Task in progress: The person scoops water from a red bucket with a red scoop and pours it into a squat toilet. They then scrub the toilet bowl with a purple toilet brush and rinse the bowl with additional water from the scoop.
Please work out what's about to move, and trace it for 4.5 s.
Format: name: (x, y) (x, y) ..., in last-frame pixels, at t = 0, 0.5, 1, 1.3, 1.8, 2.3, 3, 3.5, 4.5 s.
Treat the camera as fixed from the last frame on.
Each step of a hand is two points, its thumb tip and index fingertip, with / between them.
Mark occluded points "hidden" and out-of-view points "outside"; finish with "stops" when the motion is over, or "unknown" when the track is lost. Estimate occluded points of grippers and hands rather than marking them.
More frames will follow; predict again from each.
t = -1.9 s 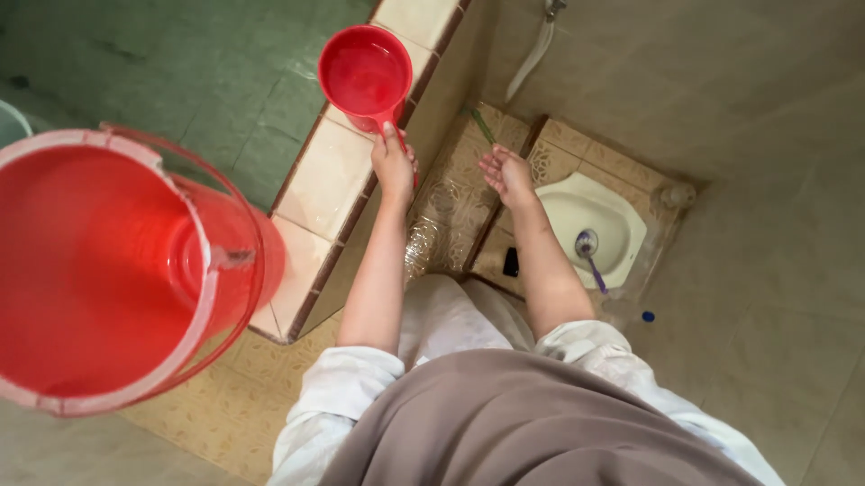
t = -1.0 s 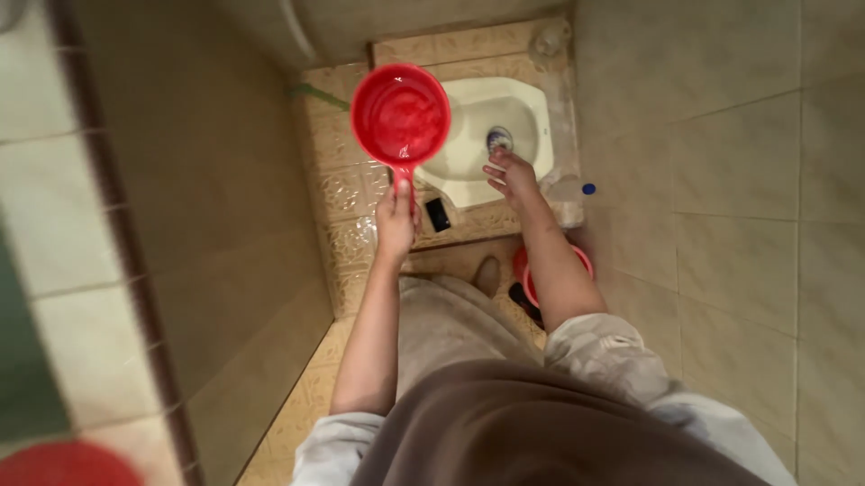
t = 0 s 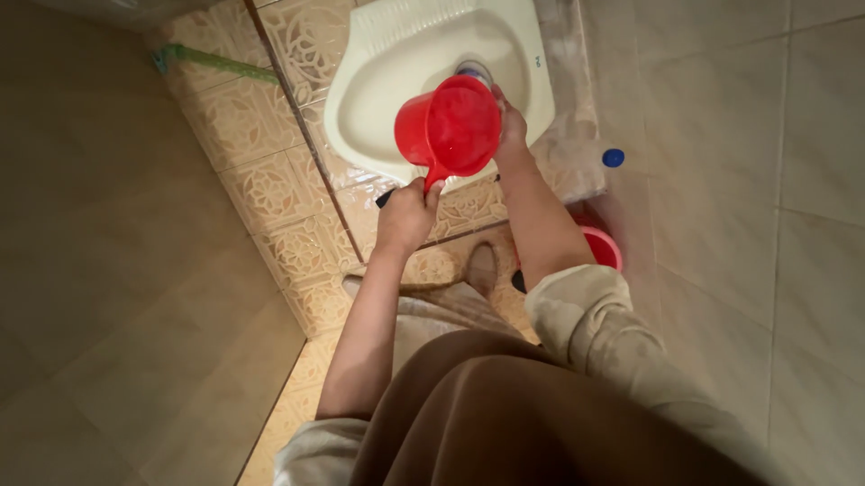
red water scoop: (449, 130) (439, 130) (428, 134) (424, 132) (427, 135) (405, 128) (383, 130) (369, 126) (370, 85)
purple toilet brush: (474, 74) (474, 74) (474, 74) (489, 131) (475, 119) (462, 110) (443, 156) stops
left hand: (441, 182)/(431, 192) (437, 180)/(424, 194) (433, 179)/(419, 194) (425, 174)/(416, 189) (427, 183)/(412, 196) (419, 179)/(400, 193) (401, 170)/(388, 177) (393, 164)/(382, 169) (375, 169)/(366, 149)
right hand: (498, 96)/(492, 83) (495, 97)/(489, 92) (479, 115)/(474, 108) (506, 152)/(518, 140) (472, 119)/(468, 127) (462, 110)/(457, 108) (462, 176)/(464, 178) (461, 173)/(458, 182) (460, 185)/(461, 174)

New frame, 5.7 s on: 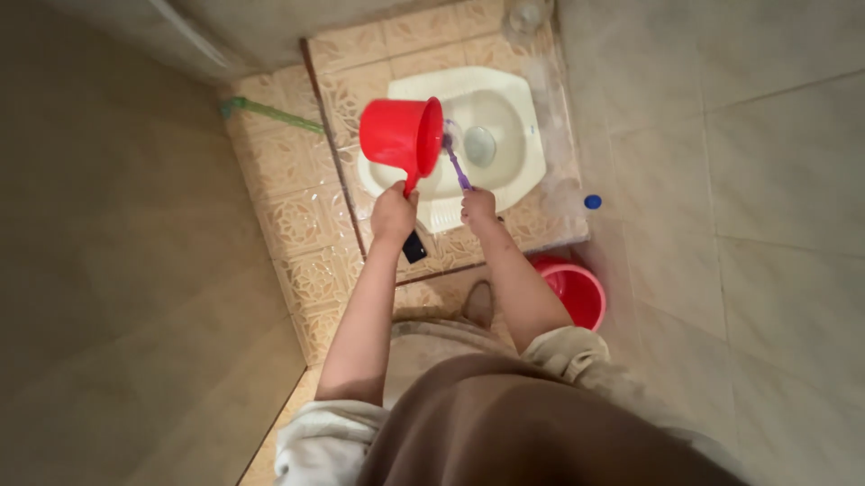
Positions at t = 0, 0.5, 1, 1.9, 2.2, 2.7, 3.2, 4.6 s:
red water scoop: (403, 138) (376, 156) (360, 176) (406, 150) (404, 134) (397, 133) (399, 132) (427, 93)
purple toilet brush: (456, 163) (463, 181) (445, 167) (479, 169) (480, 157) (476, 155) (512, 97) hidden
left hand: (415, 190)/(408, 191) (358, 215)/(380, 225) (341, 235)/(363, 248) (390, 199)/(408, 212) (393, 189)/(413, 198) (389, 183)/(409, 191) (394, 185)/(411, 186) (415, 155)/(434, 155)
right hand: (466, 189)/(464, 190) (469, 185)/(465, 189) (463, 190)/(462, 197) (497, 188)/(492, 189) (499, 181)/(497, 181) (495, 176)/(495, 176) (540, 111)/(542, 115) unknown

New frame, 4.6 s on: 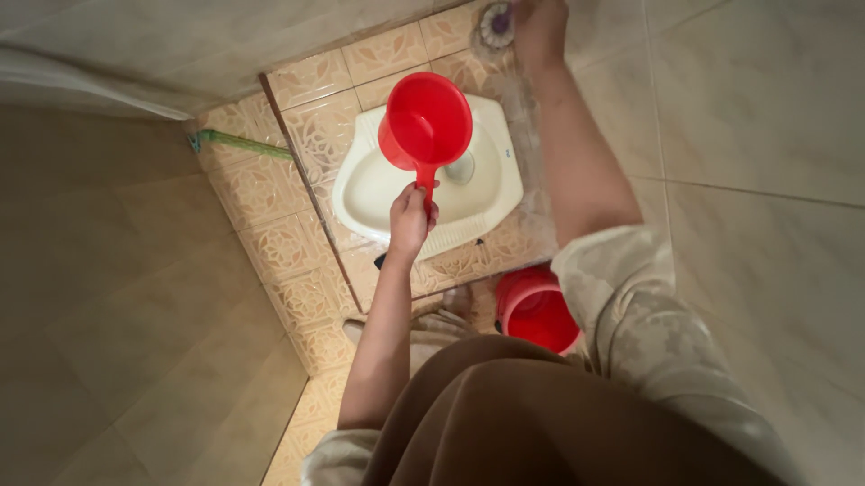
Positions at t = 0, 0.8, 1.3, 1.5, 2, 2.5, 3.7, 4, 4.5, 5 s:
red water scoop: (426, 127) (278, 233) outside outside outside outside outside outside outside (127, 330)
left hand: (418, 188)/(436, 184) (289, 302)/(318, 302) (78, 479)/(117, 464) outside outside outside outside outside outside (155, 419)/(190, 419)

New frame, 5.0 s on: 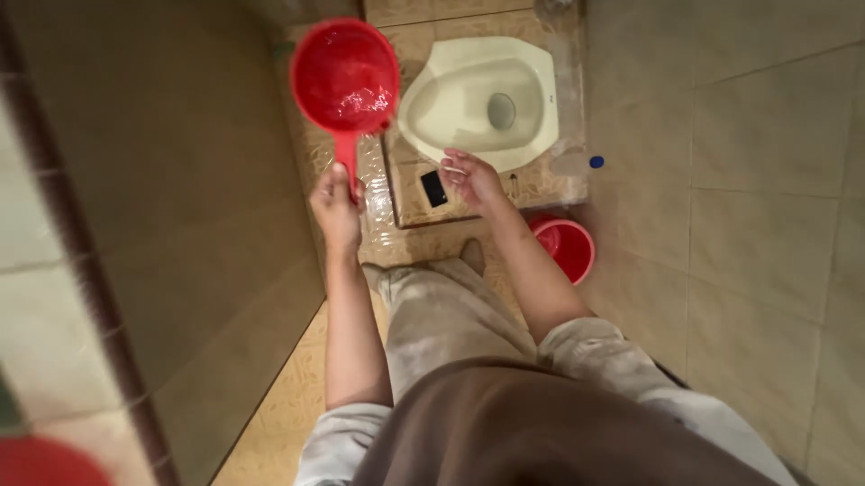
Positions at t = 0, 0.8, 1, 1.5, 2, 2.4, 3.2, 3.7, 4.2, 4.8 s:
red water scoop: (346, 84) (423, 142) (424, 141) (423, 149) (417, 148) (406, 143) (212, 195) (65, 290) (7, 324) (24, 308)
left hand: (336, 165)/(353, 179) (410, 181)/(404, 179) (413, 179)/(405, 178) (416, 183)/(409, 181) (401, 181)/(407, 186) (387, 184)/(396, 192) (218, 253)/(249, 258) (100, 346)/(138, 335) (56, 371)/(92, 350) (88, 351)/(118, 333)
right hand: (458, 156)/(447, 150) (462, 129)/(461, 115) (455, 127)/(451, 115) (457, 132)/(451, 124) (462, 137)/(458, 131) (458, 139)/(461, 131) (356, 153)/(351, 141) (271, 200)/(265, 190) (227, 224)/(222, 214) (196, 250)/(190, 242)

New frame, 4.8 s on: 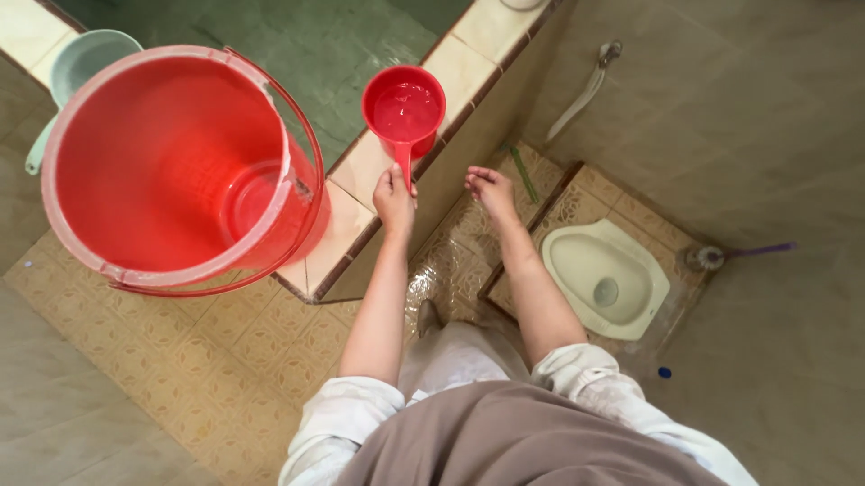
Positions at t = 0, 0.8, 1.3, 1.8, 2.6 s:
red water scoop: (404, 113) (387, 139) (387, 139) (387, 139) hidden
left hand: (394, 164)/(409, 172) (459, 245)/(477, 247) (545, 267)/(543, 271) (551, 275)/(543, 273) (514, 266)/(511, 260)
right hand: (471, 175)/(469, 169) (549, 258)/(548, 252) (598, 307)/(597, 302) (586, 314)/(584, 310) (524, 283)/(526, 280)

